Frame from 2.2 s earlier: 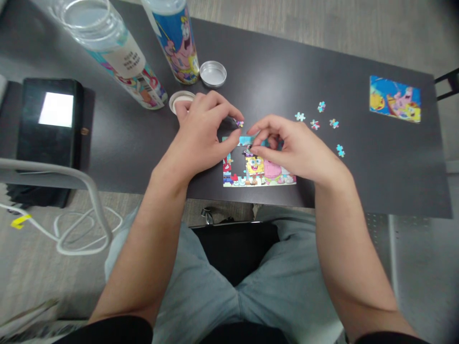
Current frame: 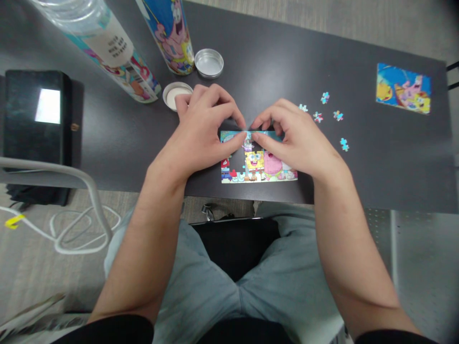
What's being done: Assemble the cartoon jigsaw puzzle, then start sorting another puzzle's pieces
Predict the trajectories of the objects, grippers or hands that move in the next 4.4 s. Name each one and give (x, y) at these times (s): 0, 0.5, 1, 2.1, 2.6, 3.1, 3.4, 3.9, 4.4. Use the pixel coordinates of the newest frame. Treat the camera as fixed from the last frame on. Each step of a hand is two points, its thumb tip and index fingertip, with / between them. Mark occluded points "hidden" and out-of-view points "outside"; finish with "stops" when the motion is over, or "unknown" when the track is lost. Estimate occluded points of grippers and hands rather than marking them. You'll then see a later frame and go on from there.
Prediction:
blue and purple jigsaw piece: hidden (237, 112) (238, 117) (235, 115) (235, 115) (241, 112) (262, 120) (265, 124) (265, 134)
left hand: (244, 135)/(246, 132) (243, 119)/(238, 112) (243, 117)/(230, 115) (229, 119)/(231, 118) (230, 122)/(234, 116) (244, 116)/(237, 111) (280, 127)/(253, 117) (287, 129)/(254, 110) (273, 113)/(244, 103)
right hand: (251, 140)/(251, 133) (273, 127)/(273, 123) (270, 118)/(276, 115) (269, 126)/(276, 108) (266, 126)/(267, 114) (265, 121)/(263, 118) (255, 128)/(256, 117) (258, 129)/(256, 121) (262, 137)/(260, 133)

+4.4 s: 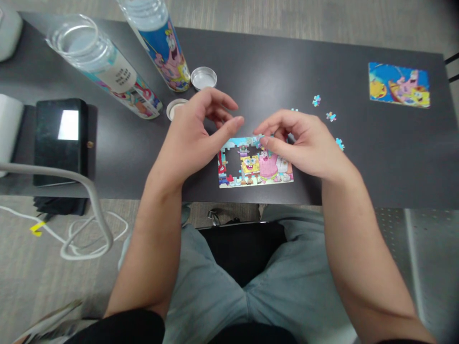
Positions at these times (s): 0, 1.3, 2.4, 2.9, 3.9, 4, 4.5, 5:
blue and purple jigsaw piece: (257, 140) (245, 147) stops
blue jigsaw piece with orange marks: (331, 117) (331, 117) (331, 117) (329, 117) (256, 147) stops
left hand: (260, 122)/(235, 114) (242, 139)/(238, 131) (235, 111)/(228, 116) (235, 115)/(230, 119) (239, 131)/(240, 133) (239, 131)/(240, 133) (241, 133)/(242, 133) (251, 142)/(251, 138)
right hand: (254, 143)/(253, 139) (250, 143)/(249, 141) (340, 119)/(331, 115) (320, 122)/(329, 121) (256, 148)/(257, 149) (257, 148)/(257, 149) (259, 149)/(256, 144) (260, 139)/(261, 130)

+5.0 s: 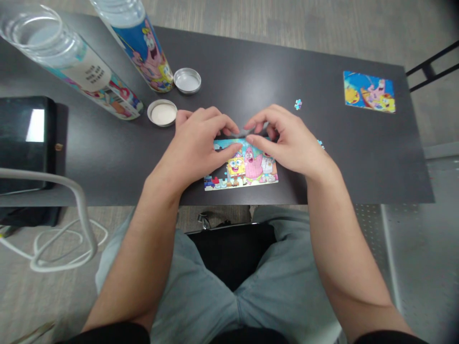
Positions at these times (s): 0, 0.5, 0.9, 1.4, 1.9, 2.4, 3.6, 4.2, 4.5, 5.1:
red and blue jigsaw piece: (292, 121) (291, 121) (291, 122) (290, 124) (292, 127) (291, 128) (230, 138) (223, 151) (216, 168) (214, 173)
left hand: (237, 145)/(237, 140) (239, 147)/(236, 141) (222, 126)/(222, 129) (208, 123)/(205, 124) (213, 123)/(207, 125) (211, 126)/(208, 126) (238, 144)/(225, 140) (211, 127)/(206, 130) (210, 139)/(207, 137) (212, 149)/(213, 141)
right hand: (246, 141)/(246, 133) (296, 123)/(298, 117) (295, 126)/(288, 120) (290, 129)/(294, 127) (292, 132)/(295, 123) (288, 129)/(300, 127) (219, 148)/(235, 141) (216, 154)/(224, 151) (213, 173)/(215, 168) (207, 180)/(212, 166)

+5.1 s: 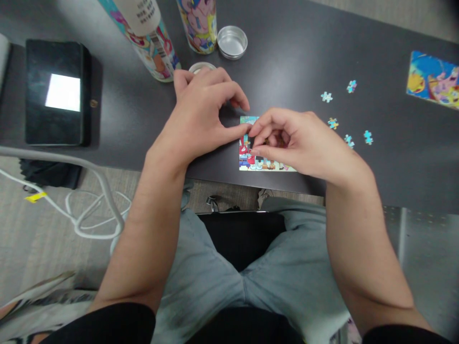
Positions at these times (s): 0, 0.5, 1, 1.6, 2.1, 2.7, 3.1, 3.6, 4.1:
pale turquoise jigsaw piece: (326, 97) (326, 97) (326, 97) (326, 97) (325, 94) (276, 114) (250, 128) (251, 134) (251, 134)
left hand: (250, 123)/(249, 116) (254, 122)/(249, 115) (257, 107)/(251, 111) (266, 95)/(255, 103) (269, 94)/(257, 102) (252, 93)/(246, 101) (243, 112)/(244, 111) (248, 128)/(248, 121) (249, 125)/(249, 119)
right hand: (245, 156)/(250, 143) (258, 136)/(262, 127) (354, 85)/(360, 84) (365, 114)/(365, 113) (317, 102)/(319, 96) (272, 115)/(275, 108) (249, 129)/(252, 121) (265, 114)/(267, 109) (309, 86)/(313, 85)

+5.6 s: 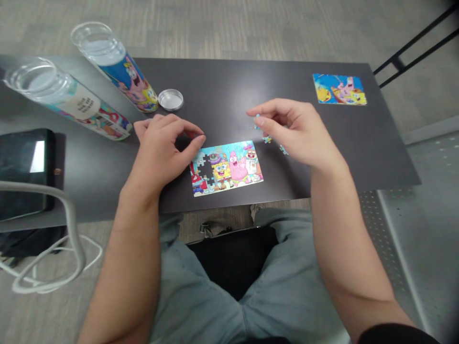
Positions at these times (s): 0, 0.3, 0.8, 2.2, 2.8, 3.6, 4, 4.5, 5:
light blue patterned jigsaw piece: (257, 120) (239, 130) (216, 149) (205, 162) (205, 162) (205, 162) (205, 162) hidden hidden
yellow and turquoise jigsaw piece: (267, 140) hidden hidden hidden (265, 139) (231, 150) (214, 161) (210, 153) (221, 158)
left hand: (207, 138)/(201, 140) (203, 137)/(202, 141) (201, 139)/(202, 144) (199, 156)/(198, 152) (203, 150)/(202, 148) (208, 142)/(205, 142) (205, 146)/(203, 145) (213, 168)/(213, 154) (209, 154)/(208, 151)
right hand: (247, 122)/(246, 117) (228, 137)/(230, 127) (209, 157)/(211, 146) (207, 158)/(209, 155) (262, 140)/(270, 135) (228, 156)/(235, 149) (207, 170)/(216, 157) (197, 155)/(216, 146) (225, 163)/(225, 158)

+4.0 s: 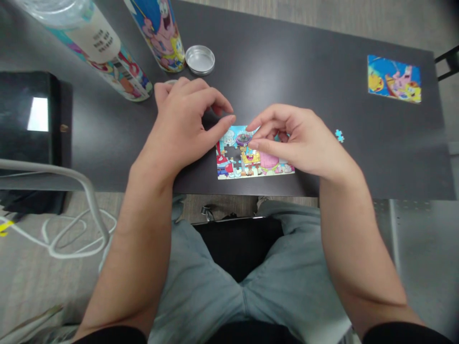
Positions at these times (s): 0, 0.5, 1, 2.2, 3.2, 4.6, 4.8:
yellow and turquoise jigsaw piece: (250, 139) (247, 129) (252, 138) (249, 130) (244, 132) (239, 151) (238, 149)
left hand: (237, 121)/(232, 120) (242, 148)/(243, 133) (241, 131)/(237, 128) (247, 141)/(240, 136) (251, 144)/(236, 142) (236, 130)/(224, 130) (235, 130)/(223, 128)
right hand: (240, 148)/(247, 136) (235, 128)/(250, 122) (253, 145)/(254, 139) (240, 145)/(254, 127) (237, 144)/(248, 129) (233, 167)/(242, 151) (233, 165)/(242, 148)

